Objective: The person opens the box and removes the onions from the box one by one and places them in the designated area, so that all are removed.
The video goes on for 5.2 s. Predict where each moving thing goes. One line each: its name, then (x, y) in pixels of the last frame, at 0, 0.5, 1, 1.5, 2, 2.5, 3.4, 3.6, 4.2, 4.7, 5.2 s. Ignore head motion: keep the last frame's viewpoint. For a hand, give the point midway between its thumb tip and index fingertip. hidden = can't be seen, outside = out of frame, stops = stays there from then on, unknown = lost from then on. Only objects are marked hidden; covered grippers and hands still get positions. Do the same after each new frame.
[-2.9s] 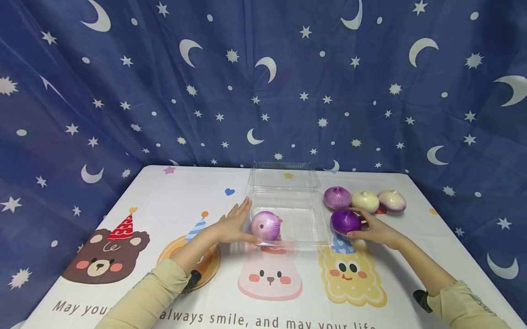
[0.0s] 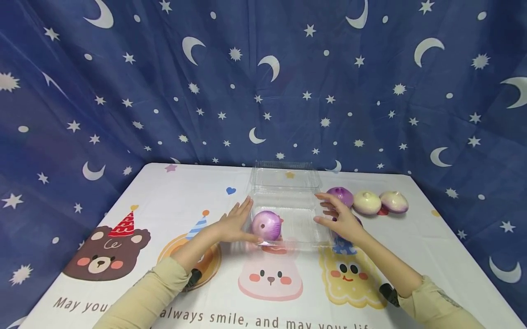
purple and white onion: (267, 226) (267, 226) (267, 226) (267, 226) (266, 226) (266, 227) (270, 226) (271, 224) (277, 218) (281, 213) (291, 210)
right hand: (314, 206) (296, 210) (281, 214) (273, 217) (265, 226) (264, 231) (268, 227) (269, 225) (273, 220) (277, 214) (287, 210)

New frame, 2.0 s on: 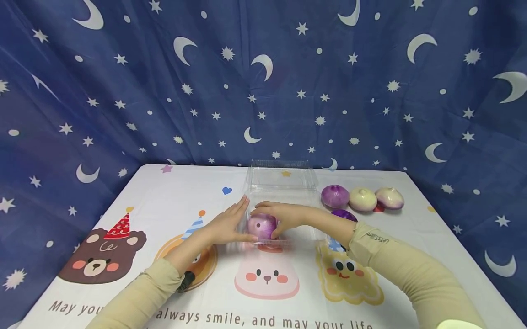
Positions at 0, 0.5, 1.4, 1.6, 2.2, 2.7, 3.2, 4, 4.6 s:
purple and white onion: (262, 226) (262, 226) (266, 225) (267, 223) (273, 217) (276, 213) (287, 209) (299, 208) (312, 203)
right hand: (261, 226) (260, 230) (263, 227) (264, 224) (268, 220) (272, 214) (282, 209) (297, 208) (311, 204)

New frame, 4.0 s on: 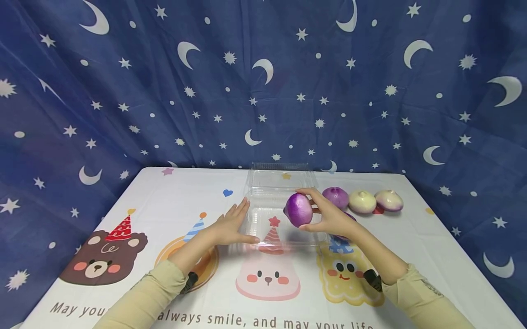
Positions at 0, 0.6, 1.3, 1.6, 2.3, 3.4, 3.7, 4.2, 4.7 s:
purple and white onion: (299, 209) (312, 204) (334, 207) (343, 208) (366, 211) (375, 215) (374, 219) (373, 223) (373, 224)
right hand: (297, 209) (311, 205) (331, 207) (341, 208) (363, 210) (375, 214) (374, 218) (371, 221) (371, 223)

